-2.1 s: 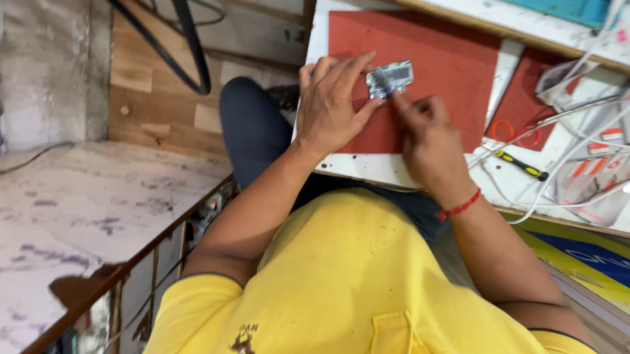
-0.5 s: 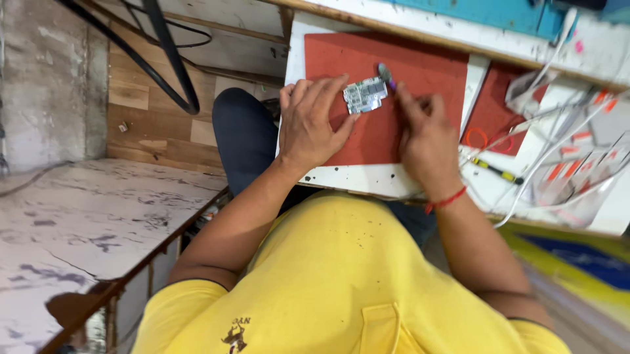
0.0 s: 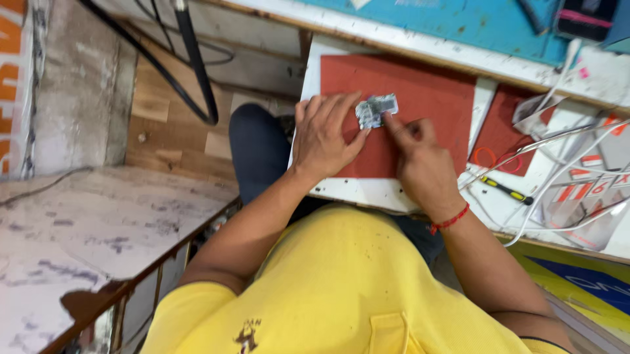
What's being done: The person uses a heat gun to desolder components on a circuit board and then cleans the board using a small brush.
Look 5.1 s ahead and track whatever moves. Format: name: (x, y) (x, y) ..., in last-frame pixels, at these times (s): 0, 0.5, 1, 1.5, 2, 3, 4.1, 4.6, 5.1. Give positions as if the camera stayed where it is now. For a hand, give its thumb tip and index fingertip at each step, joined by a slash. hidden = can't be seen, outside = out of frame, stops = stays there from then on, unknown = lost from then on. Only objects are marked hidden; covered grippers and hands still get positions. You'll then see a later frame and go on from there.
small purple cleaning brush: (382, 112) (375, 122) (367, 127) (369, 127) (388, 119) (386, 111) (375, 122) (373, 128) (388, 116)
right hand: (409, 149)/(387, 114) (400, 156)/(379, 125) (403, 160)/(375, 129) (392, 158)/(376, 126) (412, 154)/(395, 120) (411, 144)/(388, 113) (398, 153)/(379, 117) (402, 158)/(379, 129) (408, 141)/(389, 113)

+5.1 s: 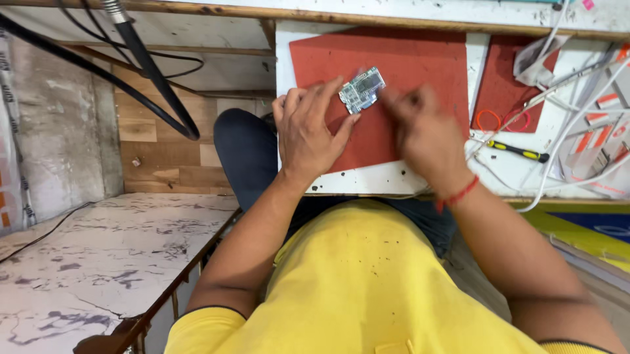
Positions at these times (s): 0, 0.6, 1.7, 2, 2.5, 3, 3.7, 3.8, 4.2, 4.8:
small purple cleaning brush: (380, 92) (377, 96) (386, 80) (381, 85) (376, 88) (369, 113) (366, 112) (392, 85) (376, 96) (387, 86)
small green circuit board: (361, 90) (364, 89) (367, 91) (367, 91) (373, 90) (374, 91) (372, 87) stops
left hand: (356, 116)/(342, 75) (359, 114)/(343, 73) (348, 186)/(325, 194) (358, 131)/(339, 91) (364, 122)/(348, 93) (366, 119)/(349, 88) (362, 115)/(347, 87) (363, 119)/(347, 92) stops
right hand: (405, 116)/(381, 89) (410, 128)/(384, 98) (405, 111)/(394, 80) (409, 121)/(386, 87) (415, 121)/(385, 91) (408, 141)/(378, 115) (401, 140)/(375, 114) (416, 113)/(401, 84) (410, 128)/(382, 97) (413, 122)/(391, 87)

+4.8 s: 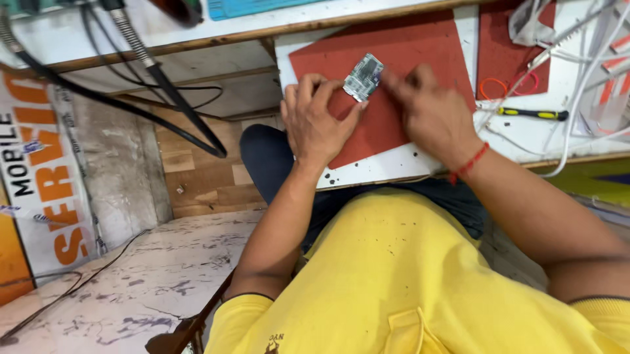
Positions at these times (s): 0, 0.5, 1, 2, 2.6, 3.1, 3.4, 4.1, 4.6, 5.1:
small purple cleaning brush: (379, 76) (373, 87) (362, 59) (363, 84) (370, 77) (369, 81) (368, 84) (359, 112) (355, 104) (356, 107)
small green circuit board: (363, 78) (365, 78) (364, 79) (364, 71) (367, 75) (367, 75) (367, 75) (344, 92) (349, 92) (354, 92)
left hand: (360, 110)/(341, 91) (363, 109)/(341, 88) (365, 106)/(345, 84) (352, 98)/(336, 83) (514, 337)/(528, 316) (376, 119)/(354, 79) (366, 101)/(339, 66) (347, 120)/(323, 96) (351, 119)/(330, 99) (353, 121)/(333, 103)
right hand: (412, 103)/(383, 75) (415, 112)/(381, 86) (399, 93)/(369, 60) (407, 108)/(369, 86) (408, 103)/(376, 82) (398, 127)/(369, 111) (411, 107)/(375, 81) (403, 136)/(367, 109) (398, 120)/(362, 97) (394, 125)/(361, 101)

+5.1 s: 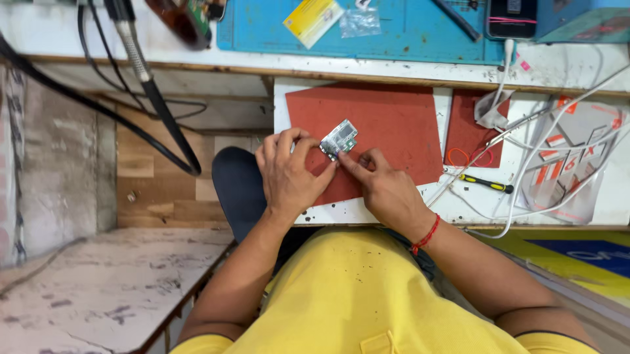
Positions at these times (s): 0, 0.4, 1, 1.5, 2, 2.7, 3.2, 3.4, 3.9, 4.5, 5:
small purple cleaning brush: (338, 151) (341, 146) (341, 139) (335, 144) (334, 151) (344, 144) (344, 146) (344, 141) (337, 149) (359, 120) (354, 137)
small green circuit board: (339, 140) (337, 137) (337, 135) (337, 134) (336, 133) (333, 136) (334, 138) (330, 138) (330, 138) (311, 143) (311, 143)
left hand: (334, 164)/(318, 146) (333, 163)/(314, 143) (332, 161)/(312, 145) (330, 160)/(312, 140) (331, 159)/(315, 138) (330, 159)/(314, 137) (332, 162)/(314, 140) (330, 161)/(311, 141) (329, 160)/(310, 139) (499, 311)/(498, 262) (352, 240)/(332, 203)
right hand: (370, 172)/(343, 146) (369, 172)/(341, 146) (370, 165)/(346, 137) (367, 166)/(340, 143) (372, 168)/(343, 146) (380, 170)/(351, 143) (378, 169)/(349, 142) (376, 173)/(350, 147) (375, 167)/(346, 144) (392, 151)/(365, 121) (374, 164)/(352, 138)

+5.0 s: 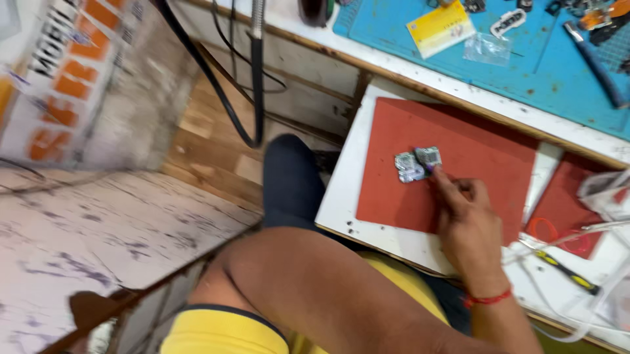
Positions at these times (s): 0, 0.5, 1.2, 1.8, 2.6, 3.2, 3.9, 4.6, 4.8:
small purple cleaning brush: (430, 166) (418, 157) (419, 166) (414, 174) (409, 179) (425, 174) (410, 180) (407, 181) (435, 168)
left hand: (412, 269)/(404, 224) outside/(508, 353) (397, 187)/(390, 156) (398, 184)/(391, 154) (401, 191)/(392, 158) (403, 191)/(396, 161) stops
right hand: (441, 200)/(428, 166) (431, 200)/(420, 165) (440, 206)/(422, 170) (438, 208)/(419, 173) (438, 212)/(417, 176) (447, 212)/(428, 173) (436, 219)/(416, 179) (439, 217)/(420, 182) (455, 206)/(444, 168)

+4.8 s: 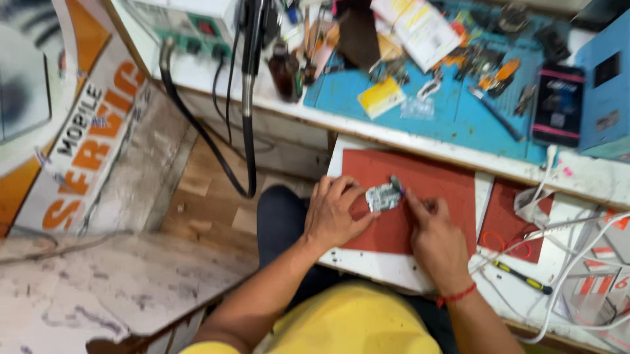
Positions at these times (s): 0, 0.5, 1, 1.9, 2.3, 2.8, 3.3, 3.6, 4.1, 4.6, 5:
small purple cleaning brush: (402, 191) (390, 185) (378, 196) (388, 192) (392, 190) (387, 191) (374, 199) (372, 199) (383, 189) (394, 188) (381, 196)
small green circuit board: (383, 197) (379, 187) (382, 186) (378, 188) (378, 188) (378, 188) (368, 185) (375, 188) stops
left hand: (375, 216)/(365, 190) (371, 209)/(361, 185) (370, 206)/(361, 181) (385, 224)/(378, 199) outside/(509, 326) outside/(533, 342) (370, 209)/(359, 174) (367, 205)/(360, 179) stops
right hand: (423, 222)/(408, 190) (416, 219)/(395, 188) (406, 227)/(384, 199) (407, 217)/(393, 193) (411, 217)/(397, 191) (404, 215)/(393, 191) (395, 232)/(377, 202) (399, 229)/(375, 200) (410, 214)/(386, 188) (413, 217)/(399, 187) (403, 226)/(383, 196)

